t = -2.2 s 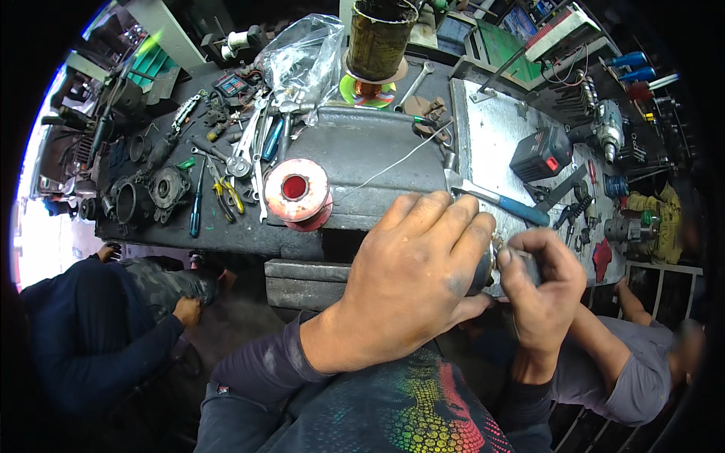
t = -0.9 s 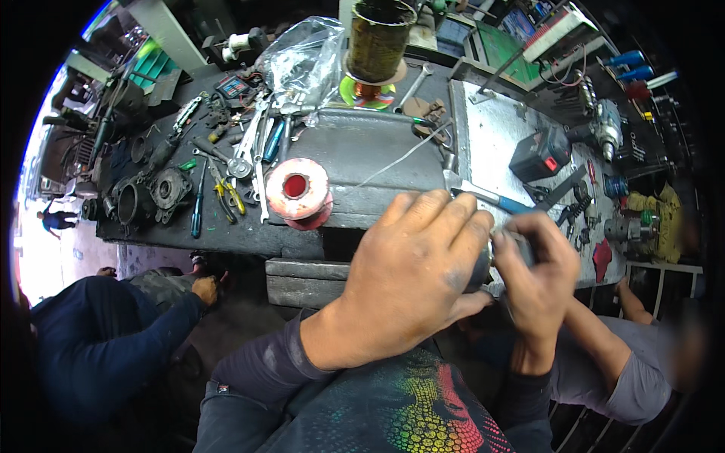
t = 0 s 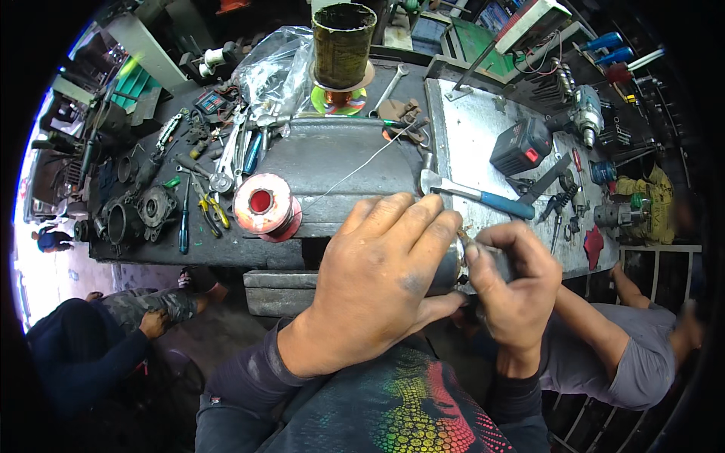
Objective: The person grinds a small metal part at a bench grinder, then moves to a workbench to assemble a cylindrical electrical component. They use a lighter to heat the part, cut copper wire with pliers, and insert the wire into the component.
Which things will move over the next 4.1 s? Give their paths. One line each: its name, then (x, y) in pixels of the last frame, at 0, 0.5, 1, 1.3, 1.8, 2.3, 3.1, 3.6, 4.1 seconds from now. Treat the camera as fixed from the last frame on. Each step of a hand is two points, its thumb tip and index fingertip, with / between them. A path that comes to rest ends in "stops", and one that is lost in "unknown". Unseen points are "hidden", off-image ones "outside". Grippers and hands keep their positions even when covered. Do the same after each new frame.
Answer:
black cylindrical solenoid: (445, 268) (444, 270) (444, 269) (440, 268) (409, 259) (387, 273) (378, 249) stops
dark-handled cutting pliers: (496, 263) (499, 264) (496, 276) (497, 246) (469, 240) stops
left hand: (452, 296)/(456, 217) (453, 299)/(455, 218) (450, 297)/(455, 218) (454, 301)/(453, 215) (387, 261)/(349, 208) (415, 203)/(408, 190) (337, 221)/(330, 166) (241, 256)/(198, 211) (259, 249)/(225, 219)
right hand: (471, 253)/(478, 249) (476, 256)/(481, 253) (471, 256)/(476, 253) (476, 236)/(478, 235) (482, 222)/(488, 209) (478, 239)/(484, 223) (454, 252)/(459, 231) (457, 249)/(464, 232) (433, 258)/(442, 231)

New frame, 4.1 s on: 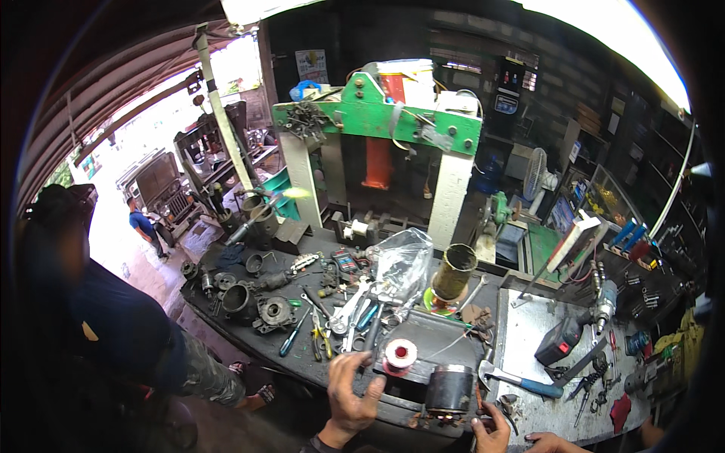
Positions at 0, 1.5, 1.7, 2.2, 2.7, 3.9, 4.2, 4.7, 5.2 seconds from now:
left hand: (383, 378)/(367, 356) (319, 399)/(320, 388) (319, 395)/(323, 389) (303, 377)/(306, 376) (334, 382)/(330, 358) (351, 378)/(341, 360) (355, 376)/(344, 360) (369, 373)/(364, 355) (357, 370)/(351, 354)
right hand: (474, 421)/(485, 404) outside outside/(473, 443) (516, 407)/(520, 399) (466, 417)/(469, 416) (470, 415)/(471, 411) (462, 416)/(463, 412) (462, 418)/(463, 415) (461, 428)/(462, 423)

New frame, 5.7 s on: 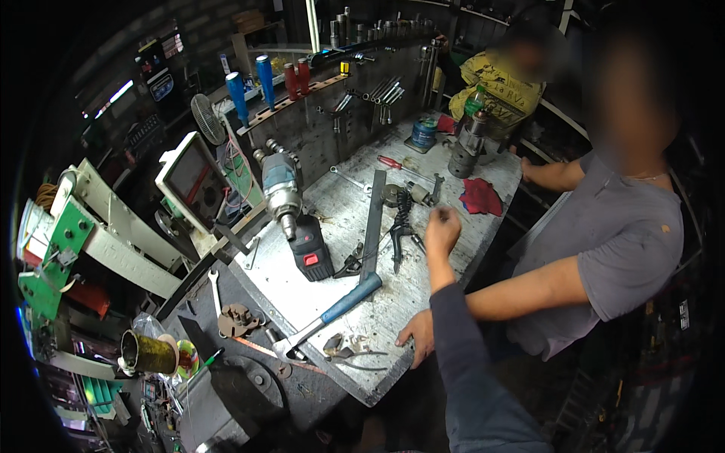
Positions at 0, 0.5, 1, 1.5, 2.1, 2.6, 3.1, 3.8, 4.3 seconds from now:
red rag: (480, 197) (480, 195) (507, 147) (435, 165) (421, 166) stops
thin flat metal blade: hidden hidden (486, 199) (486, 199) (475, 199) (475, 199) (399, 229) (113, 346) hidden
left hand: outside outside outside outside/(206, 446) outside outside outside outside outside
right hand: (435, 208)/(436, 209) (487, 206)/(496, 200) (513, 159)/(512, 156) (442, 177)/(441, 171) (483, 209)/(483, 201) (481, 205)/(481, 197) (485, 192)/(492, 192) (118, 323)/(115, 320) (145, 324)/(145, 320)

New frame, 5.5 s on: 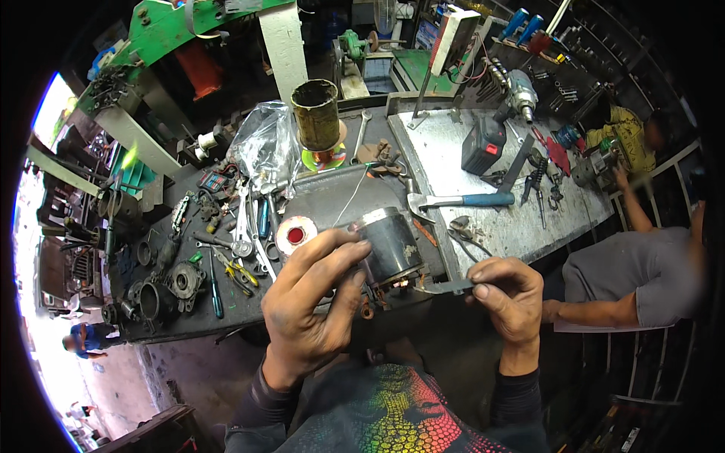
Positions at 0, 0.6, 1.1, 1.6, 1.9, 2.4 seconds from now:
thin flat metal blade: (446, 288) (432, 278) (434, 277) (433, 277) (430, 277) (494, 274)
left hand: (355, 275)/(362, 248) (382, 272)/(390, 250) (381, 270)/(385, 249) (380, 269)/(384, 250) (380, 270)/(385, 250) (364, 272)/(372, 252)
right hand: (476, 292)/(478, 279) (469, 284)/(468, 272) (465, 281)/(464, 270) (464, 278)/(462, 267) (460, 277)/(458, 266) (479, 277)/(483, 268)

